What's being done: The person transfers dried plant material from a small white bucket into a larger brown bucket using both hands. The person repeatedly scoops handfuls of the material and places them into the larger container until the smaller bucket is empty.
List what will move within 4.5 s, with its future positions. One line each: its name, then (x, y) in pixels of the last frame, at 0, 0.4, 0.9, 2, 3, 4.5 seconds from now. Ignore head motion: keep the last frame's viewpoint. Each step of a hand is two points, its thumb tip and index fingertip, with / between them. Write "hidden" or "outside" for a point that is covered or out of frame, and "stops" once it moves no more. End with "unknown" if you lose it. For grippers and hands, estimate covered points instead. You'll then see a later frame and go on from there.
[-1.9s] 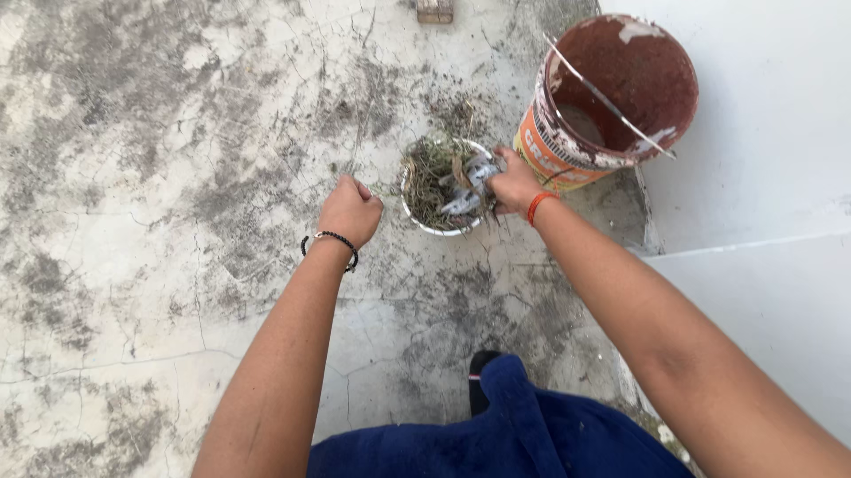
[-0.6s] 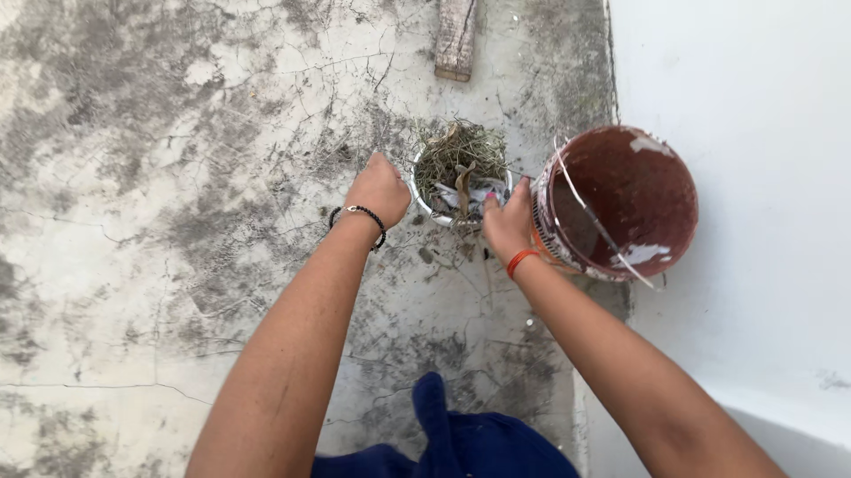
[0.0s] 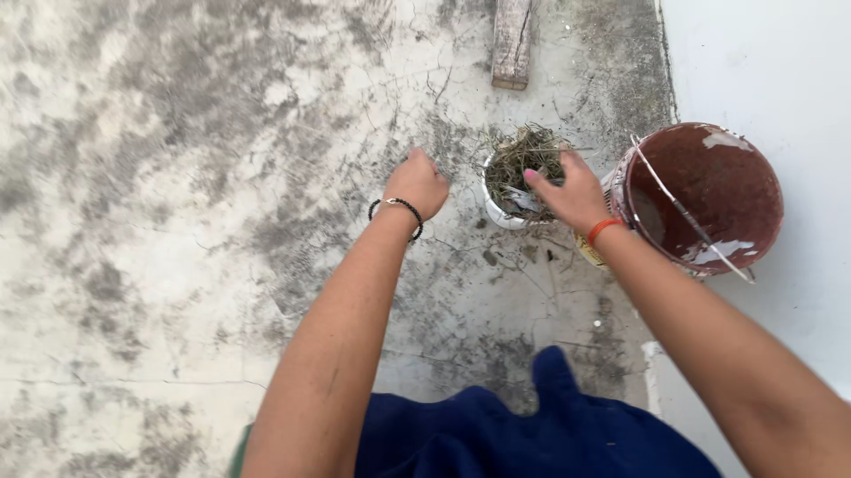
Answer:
large brown paint bucket: (691, 200) (691, 200) (676, 192) (644, 139) (689, 83) (649, 113)
left hand: (435, 175)/(424, 167) (430, 167)/(426, 160) (471, 157)/(466, 152) (565, 143)/(554, 131) (521, 135)/(541, 90) (463, 145)/(458, 125)
right hand: (524, 173)/(565, 147) (588, 167)/(595, 156) (606, 174)/(611, 175) (631, 197)/(627, 236) (677, 188)/(676, 181) (541, 125)/(548, 131)

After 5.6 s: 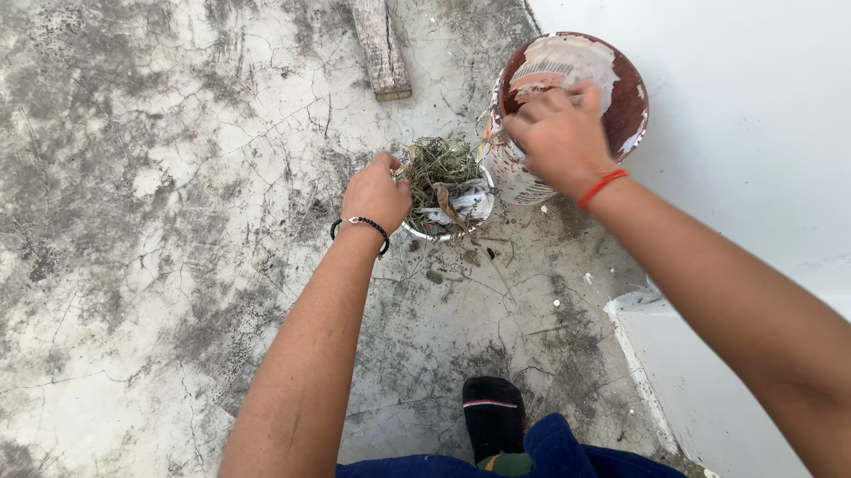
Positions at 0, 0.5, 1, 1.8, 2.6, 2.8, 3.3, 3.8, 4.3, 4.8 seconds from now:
crumpled white wrapper: (460, 204) (460, 204) (460, 204) (460, 204) (460, 204) (442, 191) (540, 99) (549, 121) (549, 121) hidden
large clump of dried grass: (437, 171) (437, 171) (437, 171) (437, 171) (437, 171) (437, 171) (437, 171) (437, 171) (437, 171) (470, 164)
left hand: (404, 182)/(393, 169) (390, 188)/(385, 177) (386, 193)/(379, 181) (389, 194)/(383, 186) (388, 208)/(392, 184) (402, 220)/(416, 175) (405, 197)/(394, 177) (400, 207)/(391, 191) (394, 208)/(391, 187) (404, 198)/(399, 178)
right hand: (539, 140)/(514, 128) (511, 147)/(506, 136) (448, 203)/(436, 196) (473, 164)/(470, 151) (456, 224)/(444, 191) (459, 201)/(447, 189) (571, 82)/(566, 66) (470, 224)/(456, 186) (451, 212)/(442, 202) (540, 120)/(535, 109)

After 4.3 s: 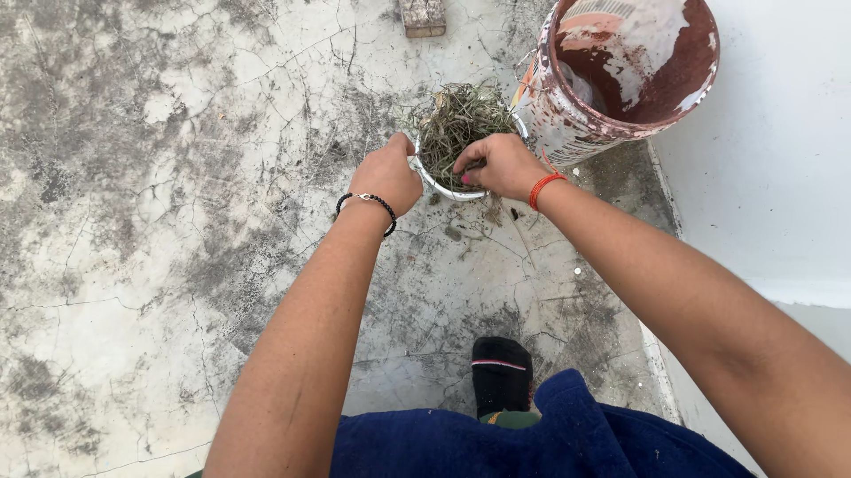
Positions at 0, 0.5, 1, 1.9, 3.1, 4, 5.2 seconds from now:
small white plastic bucket: (463, 154) (463, 154) (463, 154) (463, 154) (463, 154) (472, 155) (515, 158)
large clump of dried grass: (460, 126) (497, 127) (544, 102) (505, 100) (569, 67) (652, 38) (647, 98)
left hand: (407, 174)/(405, 152) (419, 164)/(415, 142) (432, 138)/(426, 125) (432, 161)/(395, 117) (449, 149)/(397, 99) (418, 165)/(418, 129) (459, 154)/(459, 114)
right hand: (466, 182)/(456, 171) (571, 86)/(565, 74) (661, 58)/(654, 50) (547, 118)/(525, 79) (619, 60)/(618, 26) (664, 23)/outside (499, 157)/(497, 121)

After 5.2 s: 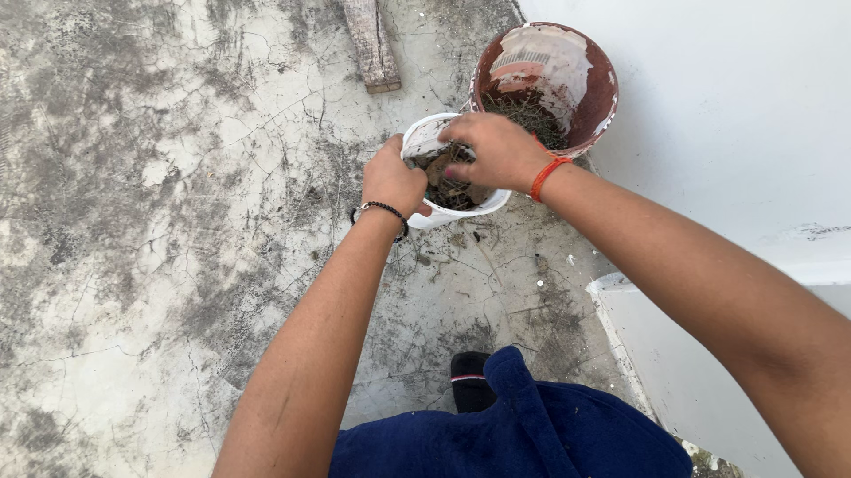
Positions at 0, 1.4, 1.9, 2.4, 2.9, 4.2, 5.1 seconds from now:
small white plastic bucket: (452, 173) (457, 174) (447, 166) (462, 174) (445, 159) (437, 201) (390, 204)
handful of dry leaves and stems: (447, 175) (450, 185) (529, 86) hidden hidden hidden hidden
left hand: (412, 173)/(410, 139) (413, 180)/(426, 144) (397, 179)/(402, 138) (415, 183)/(415, 140) (398, 169)/(402, 136) (397, 214)/(397, 179) (351, 226)/(348, 192)
right hand: (449, 173)/(445, 143) (478, 201)/(457, 186) (542, 93)/(530, 66) (496, 194)/(458, 190) (548, 125)/(531, 124) (528, 229)/(520, 220) (470, 240)/(446, 217)

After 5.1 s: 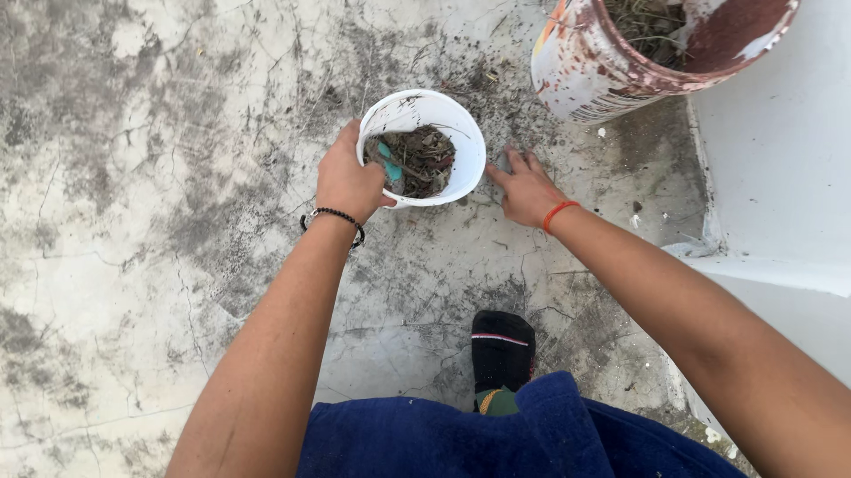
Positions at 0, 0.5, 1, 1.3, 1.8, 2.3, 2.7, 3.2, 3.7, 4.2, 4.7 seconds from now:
small white plastic bucket: (422, 149) (414, 146) (408, 132) (370, 119) (349, 109) (358, 129) (393, 122) (481, 105) (538, 110) (550, 101) (520, 112)
small bunch of dark twigs: hidden hidden hidden hidden hidden hidden (398, 128) (398, 128) (481, 103) (578, 75) hidden
left hand: (369, 171)/(369, 125) (365, 169)/(364, 122) (357, 161)/(347, 112) (328, 157)/(315, 115) (309, 153)/(288, 106) (318, 169)/(298, 121) (346, 155)/(340, 111) (419, 133)/(410, 70) (461, 125)/(470, 62) (482, 117)/(491, 59) (458, 133)/(455, 68)
right hand: (511, 199)/(485, 166) (503, 174)/(499, 167) (657, 5)/outside (495, 143)/(489, 118) (433, 154)/(443, 95) (478, 169)/(473, 163) (574, 65)/(574, 57) (643, 34)/(646, 29) (499, 145)/(488, 94) (571, 102)/(569, 70) (629, 69)/(620, 46)

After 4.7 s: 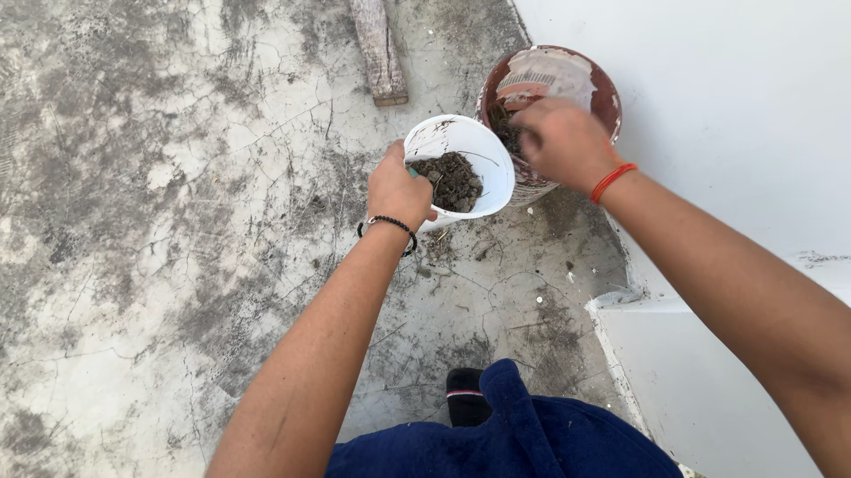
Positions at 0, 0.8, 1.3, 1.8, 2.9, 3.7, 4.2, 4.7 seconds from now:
small white plastic bucket: (456, 169) (467, 165) (451, 171) (486, 150) (370, 192) (347, 198) (344, 216) (344, 216)
left hand: (414, 185)/(408, 144) (424, 176)/(420, 135) (409, 184)/(402, 139) (436, 163)/(434, 117) (337, 217)/(326, 184) (324, 239)/(299, 205) (344, 225)/(312, 192) (408, 210)/(394, 179)
right hand: (525, 136)/(516, 123) (484, 170)/(481, 164) (495, 162)/(484, 157) (470, 186)/(461, 183) (465, 194)/(458, 187) (458, 247)/(451, 242) (523, 99)/(521, 92) (476, 263)/(463, 217)

